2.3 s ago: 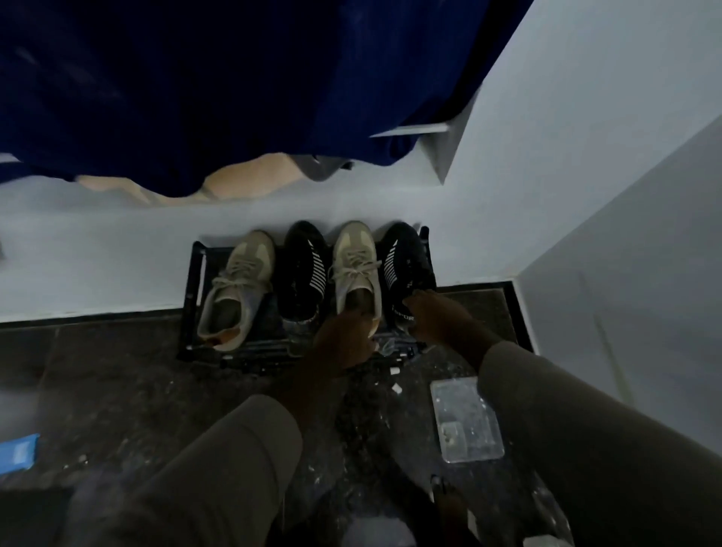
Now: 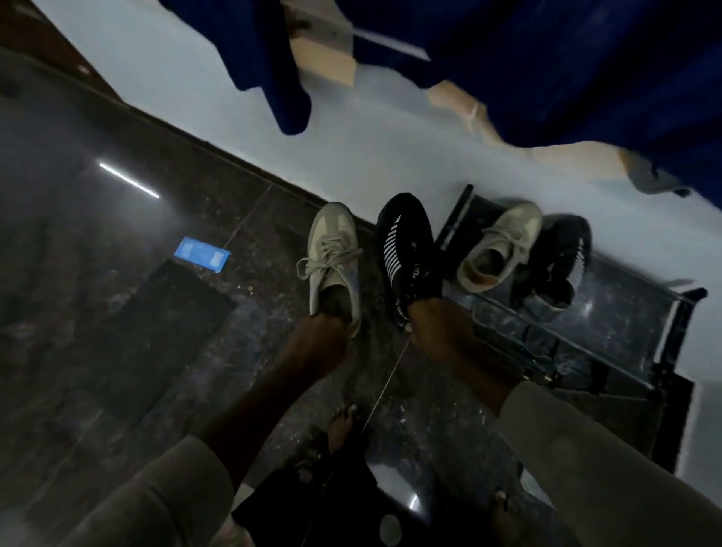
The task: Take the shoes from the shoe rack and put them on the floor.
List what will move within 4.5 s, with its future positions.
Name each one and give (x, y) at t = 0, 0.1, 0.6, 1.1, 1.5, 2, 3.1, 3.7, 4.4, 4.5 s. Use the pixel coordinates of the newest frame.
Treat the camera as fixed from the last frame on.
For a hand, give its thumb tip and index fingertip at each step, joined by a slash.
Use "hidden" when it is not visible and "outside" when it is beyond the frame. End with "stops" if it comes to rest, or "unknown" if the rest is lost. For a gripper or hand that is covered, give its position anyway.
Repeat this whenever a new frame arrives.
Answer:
beige sneaker: (334, 264) (323, 272) (316, 297) (326, 307) stops
black sneaker with white stripes: (406, 255) (389, 263) (361, 289) (359, 301) (360, 304) (363, 312) stops
left hand: (340, 337)/(340, 329) (329, 336)/(329, 329) (326, 332)/(325, 330) (338, 331)/(333, 331) (337, 342)/(335, 338) (340, 337)/(336, 326) (435, 318)/(433, 279) (475, 289)/(484, 270) (475, 285)/(481, 275) (470, 290)/(478, 282)
right hand: (412, 323)/(415, 323) (391, 323)/(395, 319) (360, 323)/(362, 316) (357, 325)/(359, 321) (365, 333)/(366, 333) (360, 342)/(361, 326) (473, 323)/(489, 296) (527, 315)/(536, 305) stops

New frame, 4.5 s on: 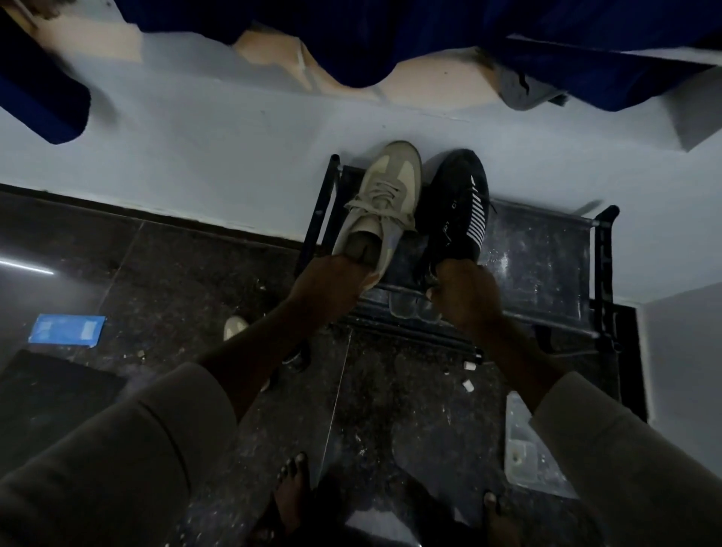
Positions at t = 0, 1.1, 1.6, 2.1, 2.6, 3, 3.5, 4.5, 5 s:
beige sneaker: (380, 210) (127, 324) (119, 384) (154, 407) (178, 406) (186, 408) stops
black sneaker with white stripes: (457, 210) (207, 254) (173, 334) (184, 369) (206, 375) (216, 379) stops
left hand: (358, 281)/(366, 269) (146, 399)/(141, 402) (141, 425)/(138, 427) (169, 424)/(172, 434) (193, 440)/(195, 435) (208, 442)/(208, 430) (191, 436)/(187, 419) (252, 413)/(234, 383) (365, 345)/(356, 313)
right hand: (432, 292)/(438, 282) (216, 348)/(226, 335) (178, 390)/(185, 376) (190, 407)/(194, 397) (208, 413)/(211, 405) (217, 419)/(221, 413) (196, 418)/(195, 394) (273, 396)/(270, 358) (387, 333)/(398, 311)

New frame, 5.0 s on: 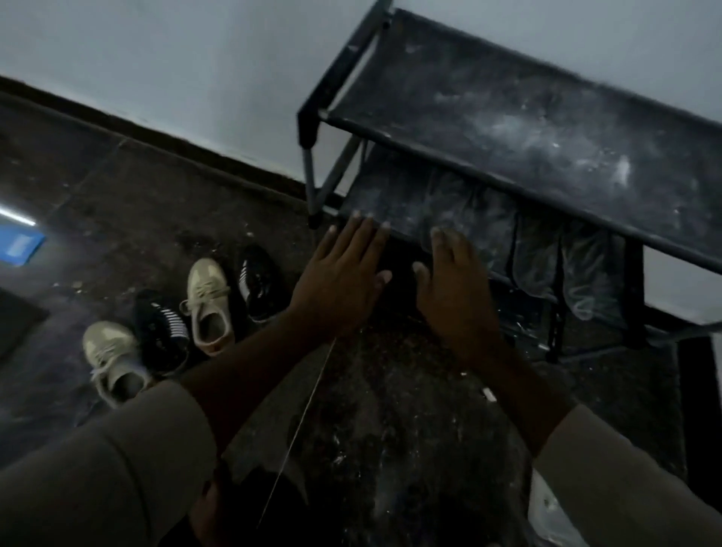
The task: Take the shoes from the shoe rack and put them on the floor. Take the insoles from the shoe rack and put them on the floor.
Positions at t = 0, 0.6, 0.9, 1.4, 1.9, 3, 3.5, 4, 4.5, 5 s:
chalky grey insole: (449, 209) (457, 208) (455, 211) (428, 234) (368, 358) (305, 369) (307, 367) (306, 369) (306, 360) (306, 360)
chalky grey insole: (493, 231) (499, 219) (497, 227) (503, 272) (458, 415) (341, 367) (336, 370) (336, 372) (345, 406) (345, 406)
left hand: (387, 271)/(379, 226) (445, 225)/(425, 185) (439, 218)/(435, 217) (402, 259)/(415, 222) (356, 381)/(357, 321) (299, 373)/(299, 370) (308, 368)/(294, 364) (305, 372)/(289, 366) (330, 386)/(328, 361) (395, 385)/(396, 341)
right hand: (420, 263)/(440, 236) (494, 227)/(503, 221) (503, 207)/(513, 210) (502, 268)/(504, 258) (460, 393)/(462, 346) (353, 379)/(354, 351) (347, 377)/(354, 363) (343, 376)/(357, 363) (364, 382)/(375, 358) (423, 389)/(444, 351)

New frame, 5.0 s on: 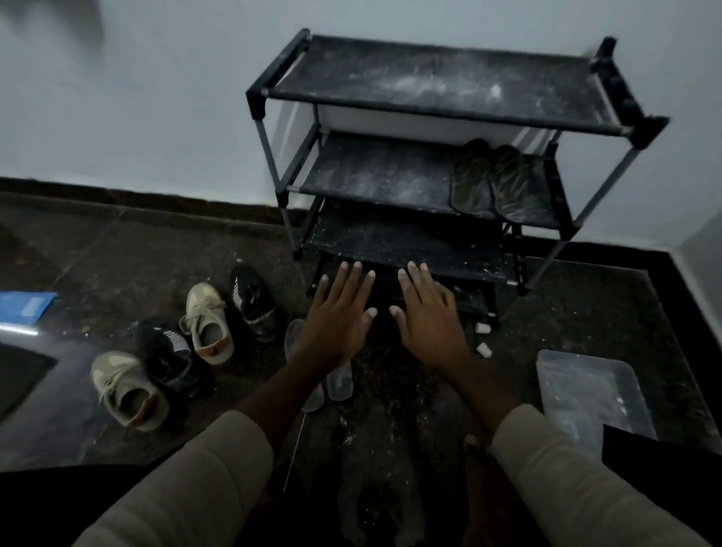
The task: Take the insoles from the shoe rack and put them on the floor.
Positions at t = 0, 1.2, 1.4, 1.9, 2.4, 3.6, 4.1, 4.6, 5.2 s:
dark olive insole: (472, 177) (472, 179) (469, 181) (470, 180) (421, 205) hidden (371, 338) (371, 335) (366, 333)
dark insole with chalk streaks: (512, 184) (505, 181) (504, 184) (508, 183) (472, 215) (407, 348) (404, 349) (401, 349) (400, 332)
left hand: (371, 311)/(364, 274) (474, 188)/(455, 160) (472, 193)/(451, 179) (450, 186)/(459, 176) (402, 222)/(405, 207) unknown
right hand: (395, 306)/(406, 272) (517, 172)/(521, 176) (518, 171)/(527, 174) (522, 182)/(530, 180) (493, 225)/(494, 222) (418, 349)/(421, 351) unknown

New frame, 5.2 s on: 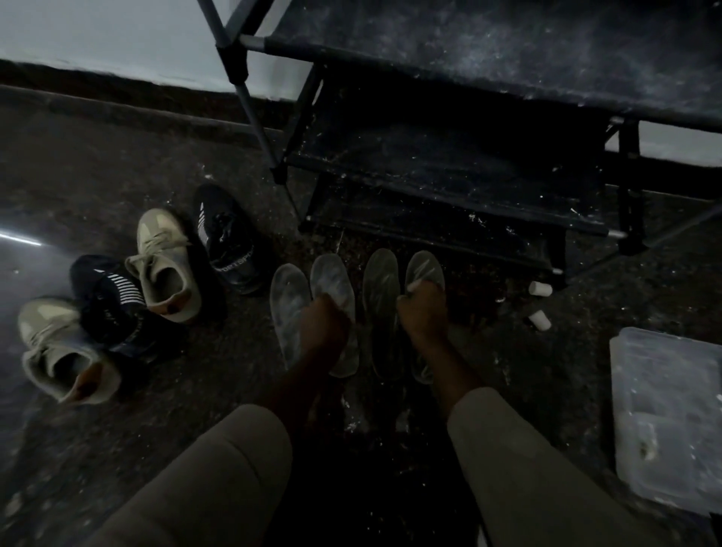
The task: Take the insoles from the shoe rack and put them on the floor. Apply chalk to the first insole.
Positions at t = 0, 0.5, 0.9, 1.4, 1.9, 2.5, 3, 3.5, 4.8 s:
chalky grey insole: (289, 312) (285, 318) (285, 316) (289, 317) (335, 299) (502, 328) (601, 370) (566, 367) hidden
dark insole with chalk streaks: (425, 295) (424, 316) stops
left hand: (338, 310)/(334, 313) (299, 329)/(272, 334) (282, 339)/(272, 334) (287, 339)/(277, 337) (321, 284)/(329, 269) (485, 290)/(492, 297) (576, 326)/(602, 339) (548, 322)/(571, 335) unknown
right hand: (399, 297)/(403, 292) (306, 339)/(309, 340) (303, 334)/(305, 333) (303, 337)/(303, 338) (350, 305)/(354, 301) (513, 336)/(508, 348) (668, 454)/(690, 447) (670, 444)/(679, 449) unknown

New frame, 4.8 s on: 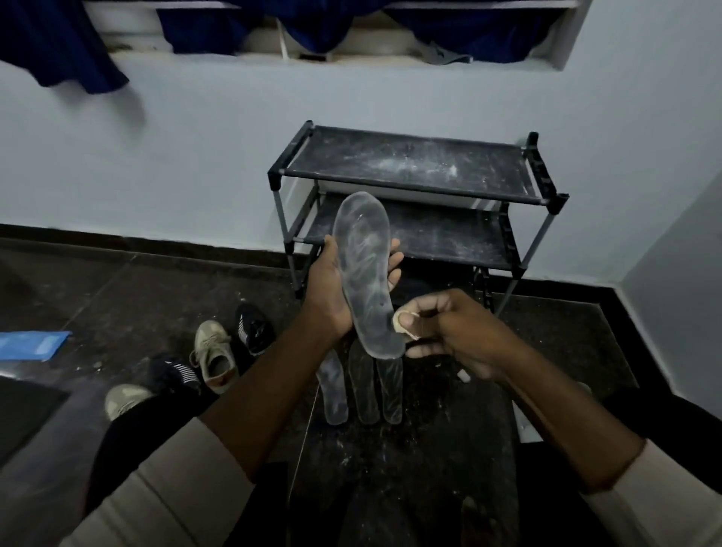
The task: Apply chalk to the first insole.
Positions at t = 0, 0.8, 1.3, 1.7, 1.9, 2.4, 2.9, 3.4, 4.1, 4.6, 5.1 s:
chalky grey insole: (367, 274) (360, 245) (359, 240) (360, 239) (365, 235) (366, 239) (362, 238) (366, 241) (359, 248) (375, 246) (383, 256)
small pale chalk piece: (403, 323) (374, 297) (359, 309) (361, 315) (363, 310) (376, 311) (378, 324) (391, 304) (391, 317) (389, 307) (407, 294)
left hand: (328, 237)/(375, 244) (335, 237)/(396, 255) (329, 237)/(389, 253) (331, 236)/(391, 252) (335, 236)/(396, 253) (337, 237)/(400, 255) (335, 236)/(396, 249) (338, 240)/(396, 252) (335, 237)/(393, 248) (344, 244)/(405, 256) (357, 250)/(416, 263)
right hand: (397, 316)/(393, 329) (367, 308)/(362, 288) (352, 315)/(347, 305) (353, 318)/(346, 315) (356, 314)/(348, 312) (371, 313)/(365, 312) (372, 333)/(367, 329) (386, 308)/(384, 310) (385, 321)/(380, 320) (385, 316)/(382, 313) (403, 295)/(402, 295)

